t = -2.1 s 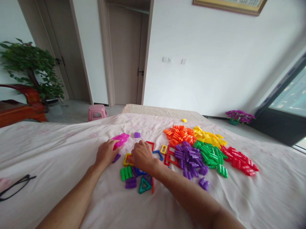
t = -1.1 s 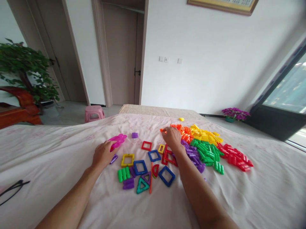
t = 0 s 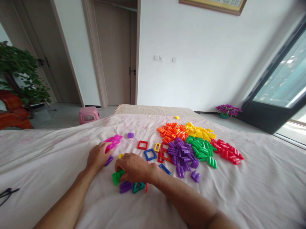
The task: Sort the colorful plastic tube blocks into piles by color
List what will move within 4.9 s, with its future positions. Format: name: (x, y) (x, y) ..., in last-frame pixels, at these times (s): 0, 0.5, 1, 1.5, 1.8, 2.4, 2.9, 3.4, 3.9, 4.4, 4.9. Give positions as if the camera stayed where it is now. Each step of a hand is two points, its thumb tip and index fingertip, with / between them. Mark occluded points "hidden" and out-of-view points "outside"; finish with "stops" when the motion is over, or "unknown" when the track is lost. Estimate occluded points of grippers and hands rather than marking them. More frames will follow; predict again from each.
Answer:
green tube block: (118, 177) (163, 136) hidden hidden hidden hidden hidden hidden hidden hidden hidden
purple tube block: (129, 172) (129, 172) (129, 172) (129, 170) (129, 170) (139, 154) hidden hidden hidden hidden hidden
purple tube block: (126, 187) (126, 187) (126, 187) (126, 187) (126, 187) (126, 187) (126, 187) (126, 187) (123, 192) (157, 150) hidden
left hand: (111, 148)/(111, 143) (111, 148)/(112, 144) (111, 148)/(112, 144) (112, 148)/(112, 144) (112, 147)/(112, 143) (106, 142)/(106, 140) (105, 141)/(106, 139) (100, 145)/(101, 142) (101, 146)/(104, 143) (102, 147)/(104, 144) (104, 147)/(106, 145)
right hand: (120, 178)/(117, 170) (165, 135)/(162, 133) (183, 137)/(179, 135) (131, 175)/(129, 170) (130, 177)/(131, 169) (141, 156)/(140, 154) (178, 139)/(176, 140) (141, 159)/(137, 157) (125, 196)/(122, 193) (160, 151)/(158, 152) (156, 155)/(153, 154)

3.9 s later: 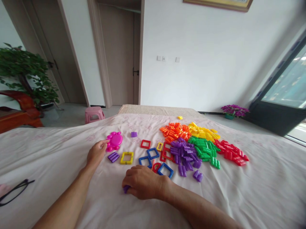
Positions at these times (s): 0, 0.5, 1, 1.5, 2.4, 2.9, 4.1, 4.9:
purple tube block: (126, 188) (160, 149) hidden hidden hidden hidden hidden hidden
purple tube block: (114, 156) (114, 156) (114, 156) (114, 156) (111, 164) (115, 162) hidden hidden
purple tube block: (134, 134) (134, 134) (134, 134) (134, 134) (134, 134) (134, 134) (133, 134) (146, 135)
left hand: (106, 144)/(108, 142) (107, 145)/(109, 143) (109, 145)/(111, 143) (110, 148)/(114, 147) stops
right hand: (128, 191)/(126, 188) (162, 150)/(160, 151) (159, 153)/(155, 153) (140, 163)/(137, 163) (116, 165)/(116, 164) (119, 162)/(117, 160) (136, 142)/(131, 136) (146, 136)/(147, 137)

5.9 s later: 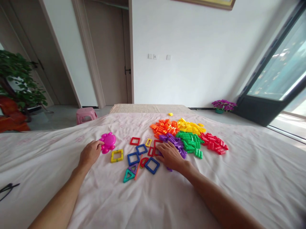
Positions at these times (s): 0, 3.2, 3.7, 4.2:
right hand: (156, 155)/(155, 149) (168, 127)/(172, 127) (160, 133)/(163, 127) (166, 136)/(166, 135)

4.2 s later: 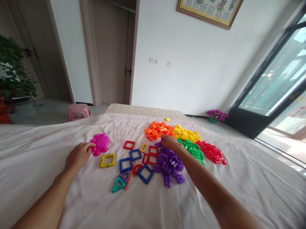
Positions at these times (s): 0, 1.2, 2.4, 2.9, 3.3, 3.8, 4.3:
red square tile: (153, 151) (153, 151) (150, 148) (149, 158) (148, 156) (146, 157) hidden
left hand: (90, 148)/(94, 146) (89, 148)/(94, 146) (89, 148)/(95, 146) (89, 148)/(95, 146) (89, 148)/(95, 146) (89, 149)/(95, 146) (106, 144)/(109, 141)
right hand: (163, 142)/(162, 141) (154, 151)/(153, 150) (151, 150)/(150, 150) (150, 162)/(150, 160) (149, 163)/(147, 150) (149, 164)/(145, 150) unknown

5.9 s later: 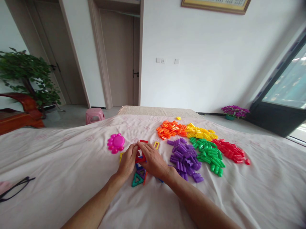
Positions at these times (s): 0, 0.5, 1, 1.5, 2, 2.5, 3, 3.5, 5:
red square tile: (141, 155) (138, 153) (142, 150) (140, 152) (148, 137) (146, 137) stops
yellow square tile: (121, 157) (121, 157) (121, 157) (121, 157) (121, 157) (121, 157) (121, 157) (121, 157) (129, 157)
left hand: (139, 146)/(141, 148) (137, 144)/(137, 141) (140, 144)/(140, 140) (138, 144)/(137, 147) (120, 136)/(120, 133) (107, 144)/(108, 141) (110, 143)/(112, 141) (128, 152)/(129, 146) (128, 148)/(127, 150)
right hand: (143, 160)/(137, 143) (137, 163)/(137, 145) (142, 158)/(141, 140) (139, 158)/(138, 144) (146, 145)/(149, 139) unknown

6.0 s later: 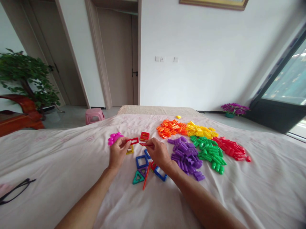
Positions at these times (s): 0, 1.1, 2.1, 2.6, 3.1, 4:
yellow rectangular tile: hidden hidden (157, 150) (158, 148) (156, 147) (149, 144)
red rectangular tile: (133, 141) (159, 146) (157, 144) (159, 145) (156, 147) (149, 154)
left hand: (131, 142)/(129, 140) (141, 147)/(141, 145) (126, 144)/(127, 138) (129, 149)/(134, 144) (139, 153)/(144, 148) (147, 152)/(143, 151)
right hand: (148, 146)/(147, 145) (148, 152)/(143, 150) (156, 147)/(161, 148) (162, 148)/(162, 148) (157, 147)/(157, 147) (147, 145)/(149, 149)

